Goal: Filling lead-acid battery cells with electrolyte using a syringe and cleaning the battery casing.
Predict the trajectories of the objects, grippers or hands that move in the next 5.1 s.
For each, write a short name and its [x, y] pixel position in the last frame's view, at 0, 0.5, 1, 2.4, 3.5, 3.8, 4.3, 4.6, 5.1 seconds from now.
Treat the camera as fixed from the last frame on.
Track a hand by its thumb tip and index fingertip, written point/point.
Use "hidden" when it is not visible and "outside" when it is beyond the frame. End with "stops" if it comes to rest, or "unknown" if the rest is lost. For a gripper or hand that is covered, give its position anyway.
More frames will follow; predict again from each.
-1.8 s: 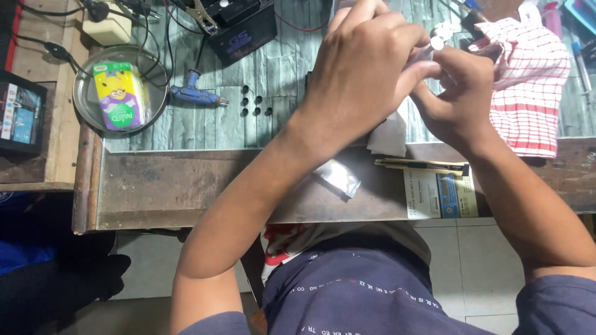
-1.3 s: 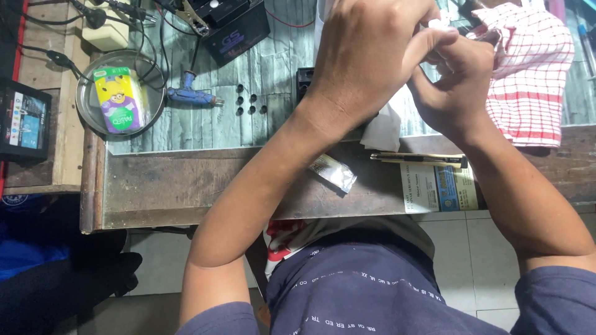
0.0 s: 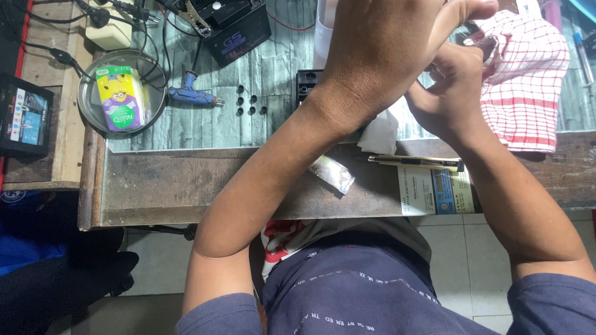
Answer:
clear syringe with blue needle hub: [434, 69] [434, 57] [434, 42] [434, 63] [461, 150] [432, 181] [409, 194] [412, 196] [395, 189]
right hand: [413, 69]/[423, 82] [411, 70]/[420, 85] [400, 55]/[402, 46] [398, 74]/[407, 59] [427, 149]/[424, 140] [406, 181]/[469, 170] [389, 189]/[409, 177] [394, 189]/[438, 184] [381, 184]/[419, 185]

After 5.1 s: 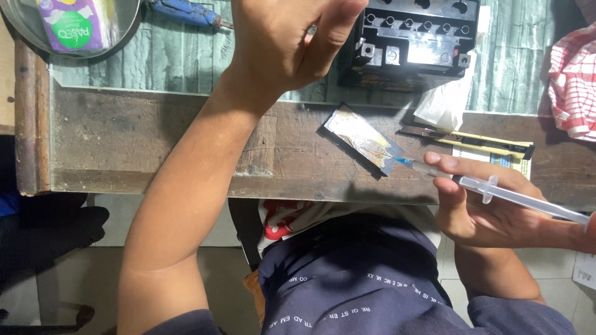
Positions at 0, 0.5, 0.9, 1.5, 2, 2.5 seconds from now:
clear syringe with blue needle hub: [489, 189] [481, 184] [487, 175] [484, 168] [512, 204] [547, 204]
left hand: [348, 11]/[324, 35] [351, 16]/[325, 36] [354, 14]/[328, 36] [358, 15]/[336, 31] [356, 17]/[335, 36] [355, 15]/[352, 29]
right hand: [449, 173]/[569, 201] [441, 168]/[559, 200] [443, 159]/[564, 188] [511, 164]/[476, 159] [467, 189]/[534, 193] [501, 190]/[516, 170]

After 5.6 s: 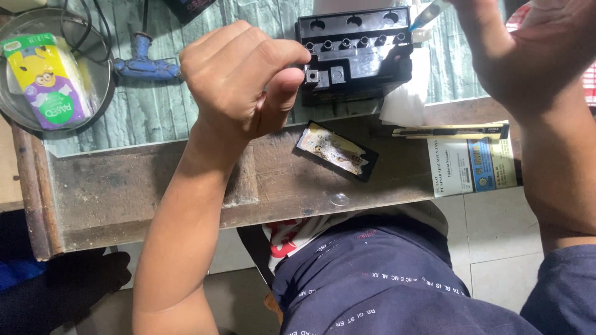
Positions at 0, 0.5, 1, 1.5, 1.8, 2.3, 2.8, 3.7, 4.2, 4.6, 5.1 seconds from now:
black battery cover strip with yellow label: [336, 151] [336, 151] [336, 151] [336, 151] [335, 151] [330, 152] [328, 151] [344, 166] stops
yellow and black utility knife: [445, 131] [445, 131] [445, 131] [445, 131] [445, 131] [445, 131] [445, 131] [445, 131] [439, 136] [431, 148] [436, 166]
left hand: [298, 78]/[304, 64] [298, 78]/[303, 63] [297, 77]/[303, 64] [357, 140]/[330, 140] [355, 179]/[322, 117] [346, 171]/[318, 123] [336, 171]/[318, 125] [353, 186]/[322, 132] [356, 182]/[335, 155] [353, 186]/[337, 156] [357, 183]/[340, 153]

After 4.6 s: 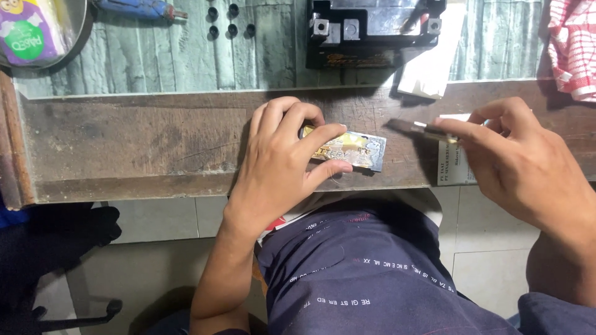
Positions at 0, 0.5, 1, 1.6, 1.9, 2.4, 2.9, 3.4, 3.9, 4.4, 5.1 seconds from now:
black battery cover strip with yellow label: [344, 148] [346, 146] [346, 133] [348, 130] [347, 130] [347, 128] [345, 130] [337, 129] [338, 126] [336, 126] [327, 131]
yellow and black utility knife: [442, 133] [446, 154] [450, 138] [450, 136] [448, 137] [458, 123] [446, 114] [434, 113] [428, 119] [425, 120] [401, 126]
left hand: [352, 166]/[338, 130] [356, 163]/[342, 127] [354, 148]/[342, 111] [355, 145]/[343, 110] [355, 147]/[342, 110] [363, 150]/[332, 111] [356, 146]/[335, 116] [356, 144]/[335, 117] [358, 145]/[329, 109] [362, 149]/[327, 109] [316, 157]/[299, 126]
right hand: [470, 143]/[445, 119] [464, 163]/[425, 153] [471, 153]/[414, 131] [465, 146]/[416, 133] [465, 146]/[417, 135] [477, 132]/[433, 121] [465, 131]/[414, 105] [461, 129]/[405, 106] [444, 134]/[399, 111] [431, 142]/[395, 112] [414, 137]/[385, 115]

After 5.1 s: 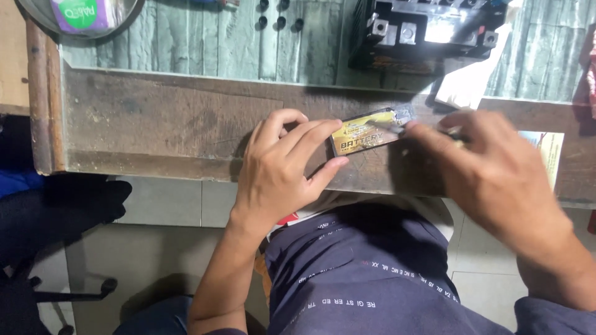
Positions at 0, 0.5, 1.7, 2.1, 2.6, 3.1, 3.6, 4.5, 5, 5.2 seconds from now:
black battery cover strip with yellow label: [372, 130] [371, 132] [373, 146] [375, 145] [377, 146] [376, 145] [376, 143] [414, 131] [410, 144] [421, 169]
yellow and black utility knife: [441, 134] [434, 139] [484, 128] stops
left hand: [348, 156]/[336, 124] [348, 157]/[335, 126] [347, 174]/[341, 138] [347, 172]/[338, 140] [351, 172]/[337, 141] [351, 169]/[341, 151] [354, 152]/[360, 141] [385, 129]/[388, 124] [389, 142]/[397, 127] [408, 167]/[402, 152]
right hand: [443, 148]/[419, 123] [451, 149]/[405, 127] [366, 175]/[369, 160] [371, 172]/[375, 165] [364, 173]/[362, 156] [369, 171]/[370, 160] [374, 153]/[383, 154] [423, 128]/[429, 132] [427, 143]/[434, 144] [431, 165]/[473, 106]

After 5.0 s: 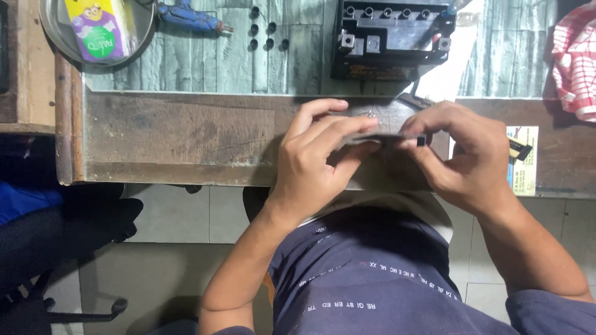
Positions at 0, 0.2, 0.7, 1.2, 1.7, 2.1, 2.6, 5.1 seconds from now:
black battery cover strip with yellow label: [386, 140] [396, 160] [401, 186] [393, 181] [397, 189] [405, 198] [418, 182] hidden
red and white checked cloth: [574, 61] [574, 61] [574, 61] [574, 61] [574, 61] [574, 61] [574, 61] [473, 165]
left hand: [367, 139]/[370, 124] [383, 159]/[377, 145] [384, 183]/[391, 181] [386, 182]/[391, 181] [393, 187]/[398, 185] [386, 195]/[394, 159] [383, 181]/[375, 123] [372, 176]/[366, 169]
right hand: [402, 138]/[409, 139] [407, 158]/[433, 101] [424, 187]/[423, 185] [405, 180]/[408, 182] [423, 180]/[413, 184] [416, 188]/[410, 199] [431, 194]/[428, 176] [458, 203]/[461, 203]

